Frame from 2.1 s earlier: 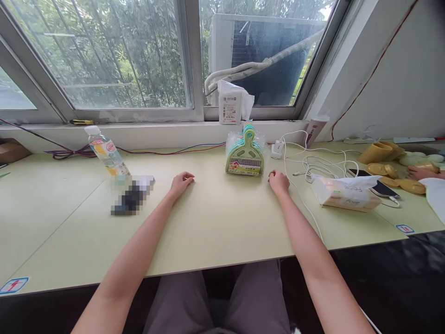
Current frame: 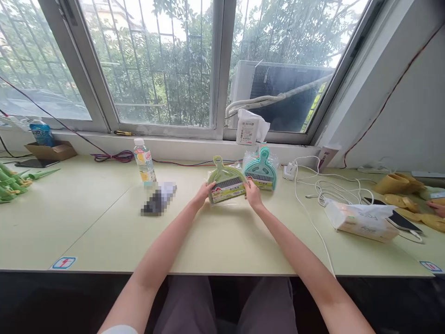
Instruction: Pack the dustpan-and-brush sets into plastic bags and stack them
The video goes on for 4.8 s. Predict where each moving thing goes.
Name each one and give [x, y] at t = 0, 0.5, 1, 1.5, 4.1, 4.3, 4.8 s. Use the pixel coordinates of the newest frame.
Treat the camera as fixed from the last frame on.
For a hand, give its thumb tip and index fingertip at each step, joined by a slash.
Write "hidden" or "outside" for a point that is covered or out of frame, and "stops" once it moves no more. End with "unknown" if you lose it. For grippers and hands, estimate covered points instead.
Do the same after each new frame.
light green dustpan: [226, 183] [221, 180] [230, 181] [222, 189] [206, 202] [205, 202] [206, 208]
small green hand brush: [225, 180] [220, 178] [229, 180] [220, 188] [204, 200] [205, 200] [205, 204]
colorful paper label: [227, 193] [225, 188] [235, 190] [230, 193] hidden hidden [233, 186]
clear plastic bag: [226, 182] [221, 182] [229, 181] [217, 178] [190, 174] stops
left hand: [218, 183]/[219, 184] [212, 183]/[211, 181] [215, 181]/[220, 185] [200, 175]/[203, 179] [199, 189]/[201, 192] [201, 190]/[202, 192] [204, 191]/[207, 195]
right hand: [247, 182]/[244, 184] [230, 188]/[229, 193] [235, 189]/[240, 187] [232, 192]/[235, 187] [230, 182]/[228, 172] [222, 185]/[221, 180] [213, 193]/[213, 199]

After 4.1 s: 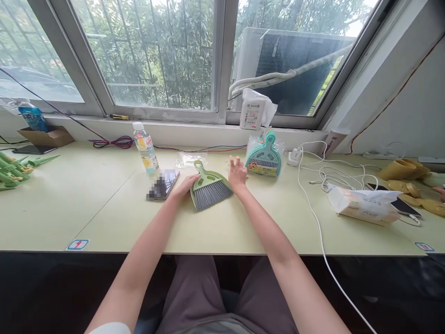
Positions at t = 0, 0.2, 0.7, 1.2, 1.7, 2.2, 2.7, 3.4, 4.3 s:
light green dustpan: [209, 187] [209, 187] [209, 193] [207, 186] [201, 188] stops
small green hand brush: [208, 186] [208, 185] [209, 190] [243, 176] [235, 186] [236, 187] [236, 187] [236, 188] [237, 192]
left hand: [203, 175]/[205, 178] [204, 176]/[205, 178] [208, 177]/[210, 181] [199, 173]/[201, 177] [191, 174]/[193, 177] [180, 168]/[183, 165] [177, 169]/[182, 167] [190, 173]/[191, 174] [190, 176]/[189, 178]
right hand: [234, 168]/[231, 157] [226, 171]/[224, 166] [217, 178]/[216, 184] [247, 162]/[239, 171] [241, 173]/[241, 180] [247, 169]/[245, 175] [252, 166]/[248, 172] [234, 180]/[237, 181] [232, 185]/[238, 181]

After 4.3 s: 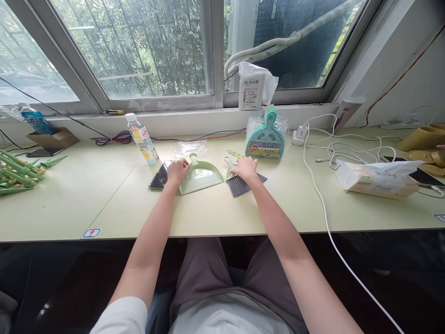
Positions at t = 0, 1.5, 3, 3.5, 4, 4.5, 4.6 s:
light green dustpan: [200, 175] [227, 178] [195, 155] [198, 159] [200, 159] [203, 161] [205, 162]
small green hand brush: [238, 176] [225, 177] [193, 153] [196, 156] [197, 157] [201, 158] [203, 159]
colorful paper label: [235, 155] [235, 155] [228, 158] [225, 167] [222, 213] [213, 193] [213, 190]
left hand: [190, 165]/[189, 167] [202, 171]/[208, 171] [191, 158]/[187, 151] [191, 159]/[190, 154] [190, 160]/[190, 155] [195, 160]/[194, 156] [197, 160]/[196, 156]
right hand: [232, 170]/[238, 165] [216, 173]/[219, 173] [228, 167]/[225, 166] [231, 167]/[225, 165] [227, 195]/[219, 184] [224, 186]/[223, 182] [223, 183]/[221, 180]

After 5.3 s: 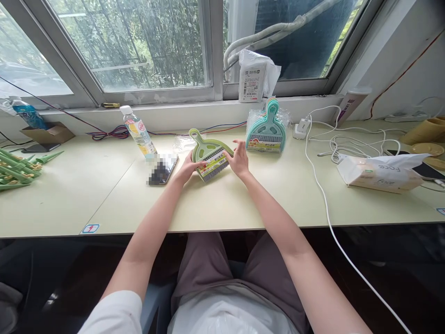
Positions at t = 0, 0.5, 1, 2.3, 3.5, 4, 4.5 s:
light green dustpan: [210, 157] [211, 153] [229, 145] [230, 144] [218, 162] [219, 160] [212, 156]
small green hand brush: [208, 153] [209, 150] [227, 143] [229, 141] [215, 160] [216, 159] [209, 154]
colorful paper label: [213, 163] [216, 159] [232, 151] [234, 149] [222, 162] [223, 160] [215, 158]
clear plastic bag: [184, 143] [184, 143] [184, 143] [201, 147] [191, 149] [188, 151] [192, 138]
left hand: [208, 165]/[205, 149] [205, 159]/[201, 147] [195, 158]/[198, 153] [202, 164]/[207, 162] [185, 161]/[182, 151] [183, 157]/[186, 156] [191, 152]/[193, 151]
right hand: [224, 154]/[227, 147] [214, 157]/[215, 156] [231, 149]/[232, 150] [234, 149]/[235, 149] [225, 162]/[224, 160] [225, 160]/[224, 157] [216, 158]/[216, 157]

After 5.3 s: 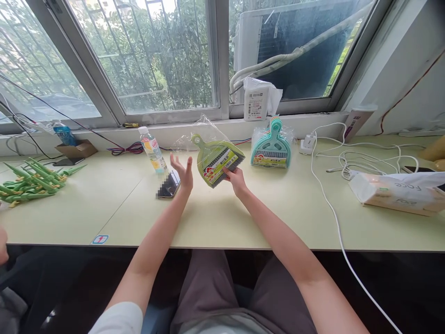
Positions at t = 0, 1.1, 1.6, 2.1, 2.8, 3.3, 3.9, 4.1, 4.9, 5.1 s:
light green dustpan: [217, 161] [223, 159] [224, 160] [226, 157] [226, 160] [220, 162] [215, 164] [213, 165] [208, 170] [208, 170]
small green hand brush: [216, 159] [221, 157] [222, 158] [225, 155] [224, 159] [218, 160] [212, 161] [211, 162] [206, 166] [206, 165]
colorful paper label: [220, 166] [224, 166] [226, 167] [230, 164] [227, 167] [223, 167] [219, 170] [218, 171] [215, 177] [215, 176]
clear plastic bag: [202, 140] [209, 149] [210, 147] [211, 144] [213, 150] [208, 149] [204, 152] [203, 151] [198, 154] [198, 152]
left hand: [193, 159]/[190, 153] [211, 166]/[217, 164] [217, 173]/[213, 161] [220, 170]/[196, 153] [211, 173]/[215, 162] [209, 172]/[212, 164] [210, 170]/[211, 166] [208, 168]/[205, 156] [209, 168]/[210, 158] [209, 168]/[209, 157]
right hand: [221, 166]/[223, 166] [226, 168]/[232, 165] [230, 168]/[234, 165] [232, 164]/[238, 160] [229, 166]/[236, 160] [225, 168]/[230, 163] [221, 170]/[225, 164] [220, 169]/[225, 164] [216, 173]/[218, 165] [216, 172]/[219, 165]

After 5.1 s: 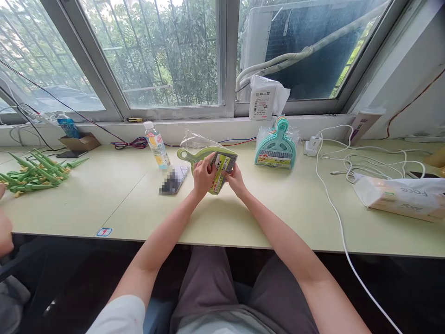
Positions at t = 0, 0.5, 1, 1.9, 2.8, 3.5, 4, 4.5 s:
light green dustpan: [213, 167] [215, 166] [216, 164] [227, 156] [227, 156] [229, 156] stops
small green hand brush: [211, 162] [214, 162] [214, 159] [227, 153] stops
colorful paper label: [220, 173] [221, 172] [223, 169] [231, 164] stops
clear plastic bag: [203, 149] [207, 150] [211, 148] [221, 142] [220, 141] [228, 146] [228, 146] [231, 151]
left hand: [214, 166]/[214, 154] [212, 163]/[217, 154] [221, 167]/[227, 157] [224, 166]/[219, 158] [221, 164]/[216, 154] [221, 165]/[220, 157] [223, 167]/[223, 161] [224, 168]/[224, 163]
right hand: [220, 170]/[224, 163] [221, 169]/[225, 163] [223, 168]/[227, 166] [234, 162]/[236, 160] [235, 161]/[236, 158] [237, 161]/[240, 159] stops

